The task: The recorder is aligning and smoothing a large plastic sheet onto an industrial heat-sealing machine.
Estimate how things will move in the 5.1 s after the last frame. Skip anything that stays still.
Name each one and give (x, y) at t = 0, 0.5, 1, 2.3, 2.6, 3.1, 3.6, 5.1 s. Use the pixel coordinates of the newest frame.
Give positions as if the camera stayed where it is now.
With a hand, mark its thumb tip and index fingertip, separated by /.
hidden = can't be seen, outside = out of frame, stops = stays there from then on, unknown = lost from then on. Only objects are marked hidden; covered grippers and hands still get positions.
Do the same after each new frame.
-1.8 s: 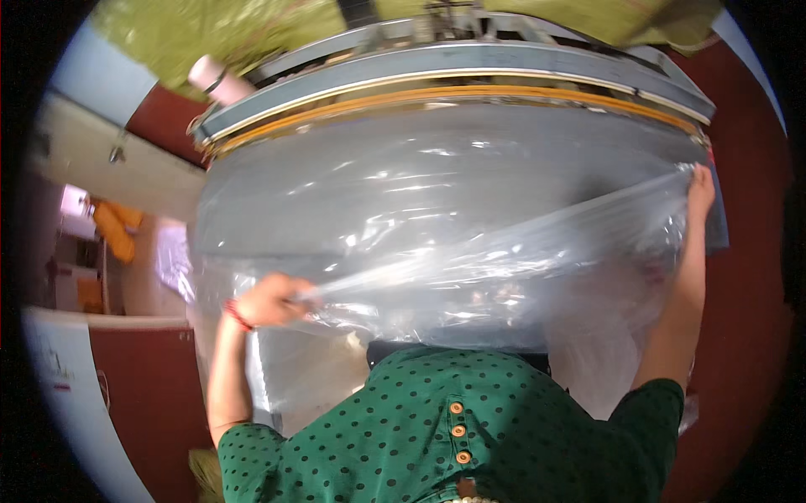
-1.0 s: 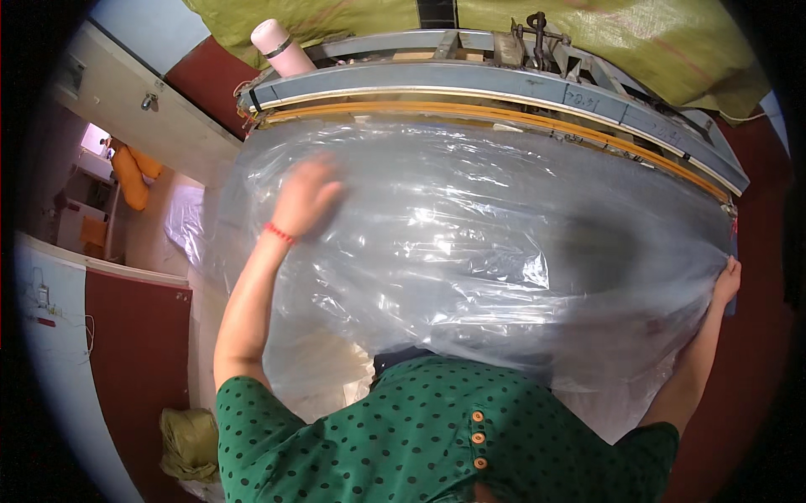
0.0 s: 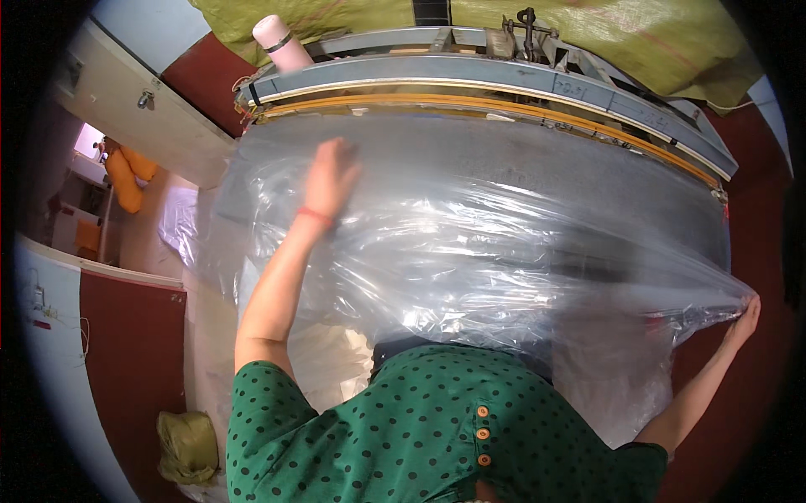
large clear plastic sheet: (460, 258) (494, 254) (531, 217) (441, 234) (478, 267) (486, 256) (474, 236) (500, 262)
left hand: (358, 164)/(350, 152) (331, 145)/(334, 146) (312, 102)/(311, 111) (269, 199)/(257, 180) (330, 232)/(326, 205) (374, 164)/(372, 158) (388, 193)/(388, 146) (381, 156)/(373, 150)
right hand: (756, 297)/(753, 290) (742, 259)/(741, 256) (700, 172)/(700, 176) (617, 177)/(621, 180) (699, 233)/(702, 241) (698, 233)/(702, 242) (703, 242)/(705, 250) (723, 286)/(722, 295)

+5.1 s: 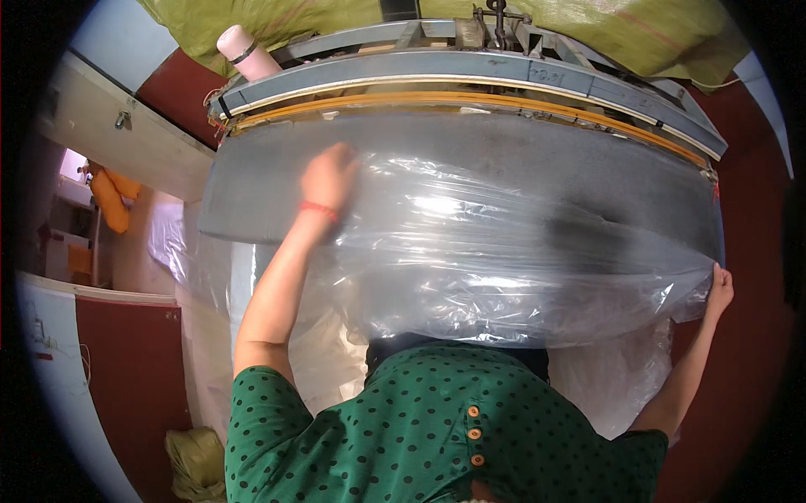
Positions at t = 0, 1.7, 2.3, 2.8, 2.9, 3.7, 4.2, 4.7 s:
large clear plastic sheet: (485, 258) (456, 243) (432, 270) (421, 264) (433, 270) (453, 278) (423, 244) (383, 233)
left hand: (355, 160)/(346, 154) (315, 160)/(314, 161) (398, 211)/(401, 203) (405, 228)/(403, 217) (431, 233)/(434, 218) (294, 283)/(301, 283) (236, 168)/(222, 158) (230, 153)/(223, 145)
right hand: (718, 266)/(717, 275) (679, 284)/(678, 300) (405, 168)/(409, 120) (385, 112)/(387, 125) (389, 112)/(390, 122) (673, 142)/(670, 132) (706, 209)/(708, 212) (713, 216)/(718, 225)

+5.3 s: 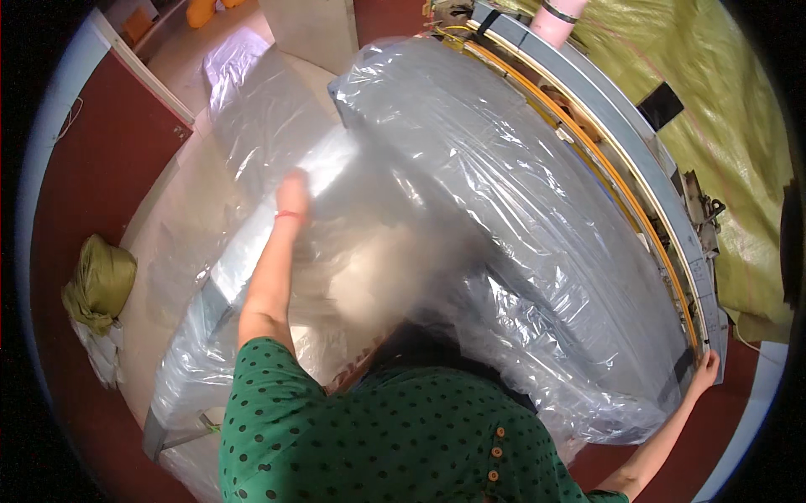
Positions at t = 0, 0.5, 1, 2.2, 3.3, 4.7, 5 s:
large clear plastic sheet: (447, 245) (403, 249) (363, 276) (593, 343) (605, 368) (567, 334) (589, 324)
left hand: (299, 181)/(301, 177) (228, 166)/(228, 161) (284, 230)/(292, 157) (538, 257)/(573, 228) (611, 289)/(607, 285) (568, 189)/(568, 180) (531, 107)/(533, 112)
right hand: (709, 353)/(710, 353) (566, 215)/(569, 196) (491, 353)/(495, 335) (646, 344)/(652, 331) (667, 385)/(664, 390) (681, 438)/(682, 435) (695, 392)/(693, 391)

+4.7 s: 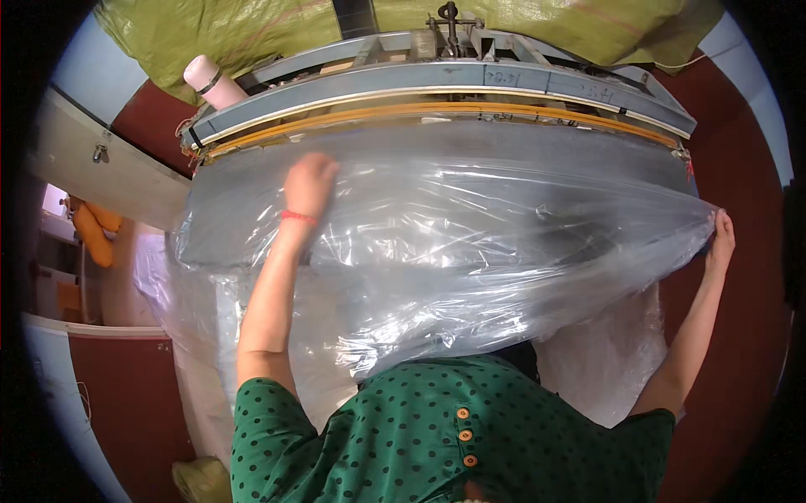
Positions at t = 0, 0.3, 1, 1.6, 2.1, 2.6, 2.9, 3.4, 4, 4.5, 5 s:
large clear plastic sheet: (453, 258) (456, 234) (451, 216) (398, 233) (428, 264) (440, 275) (484, 279) (484, 271) (420, 259) (417, 264) (418, 266)
left hand: (331, 167)/(327, 161) (264, 148)/(272, 147) (243, 142)/(250, 147) (210, 184)/(205, 183) (304, 243)/(289, 210) (258, 187)/(259, 176) (446, 211)/(440, 205) (457, 168)/(469, 153) (272, 222)/(263, 190) (280, 197)/(272, 176) (270, 172)/(266, 173)
right hand: (718, 211)/(715, 207) (681, 161)/(679, 162) (639, 132)/(643, 134) (484, 111)/(492, 97) (655, 185)/(661, 190) (671, 197)/(675, 204) (667, 196)/(672, 201) (667, 196)/(671, 201) (677, 201)/(681, 208) (685, 210)/(688, 218) (687, 211)/(689, 216)

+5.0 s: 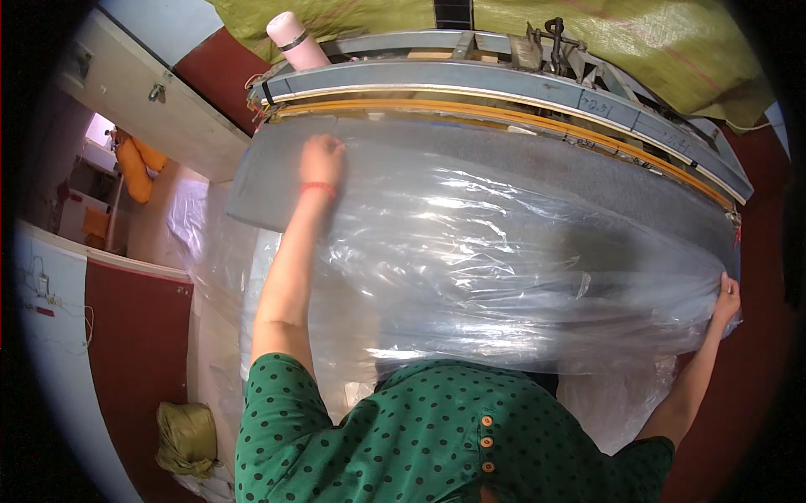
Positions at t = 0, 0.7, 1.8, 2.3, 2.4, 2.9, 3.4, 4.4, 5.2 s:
large clear plastic sheet: (472, 270) (508, 249) (534, 239) (526, 275) (532, 276) (495, 258) (491, 280) (490, 336) (488, 253)
left hand: (341, 144)/(335, 144) (300, 118)/(300, 123) (285, 120)/(285, 119) (428, 336)/(435, 321) (415, 332)/(421, 325) (216, 149)/(216, 125) (531, 109)/(522, 103) (283, 308)/(289, 305) (269, 156)/(259, 145)
right hand: (726, 275)/(726, 280) (724, 230)/(723, 228) (735, 225)/(741, 224) (734, 275)/(733, 278) (741, 250)/(739, 252) (649, 109)/(645, 117) (618, 124)/(604, 103) (739, 367)/(739, 364) (735, 270)/(736, 275)

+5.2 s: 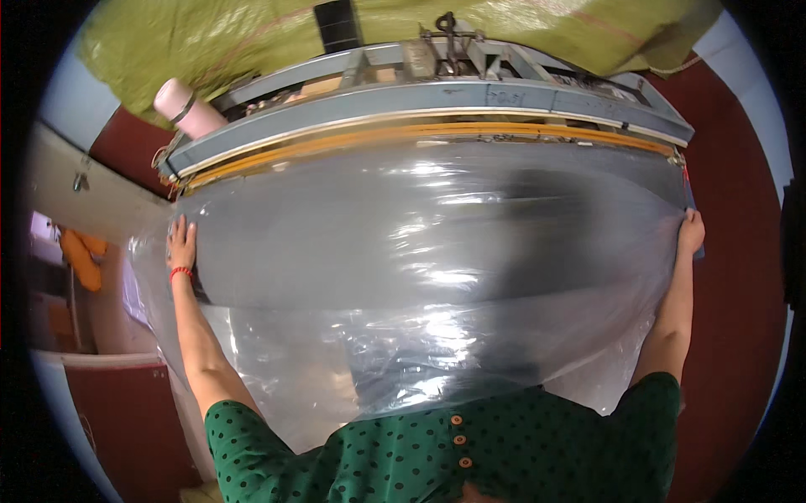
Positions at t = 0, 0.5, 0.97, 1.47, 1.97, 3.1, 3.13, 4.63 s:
large clear plastic sheet: (428, 277) (534, 276) (522, 257) (559, 306) (450, 326) (434, 272) (437, 272) (470, 256)
left hand: (194, 228)/(182, 217) (368, 181)/(370, 184) (624, 327)/(634, 287) (497, 387)/(503, 374) (104, 310)/(98, 309) (279, 189)/(274, 188) (277, 188)/(272, 187) (218, 186)/(220, 183)
right hand: (690, 209)/(693, 212) (684, 203)/(683, 207) (684, 201)/(679, 207) (686, 202)/(682, 205) (687, 199)/(686, 199) (711, 217)/(706, 214) (712, 216)/(707, 213) (699, 183)/(698, 184)

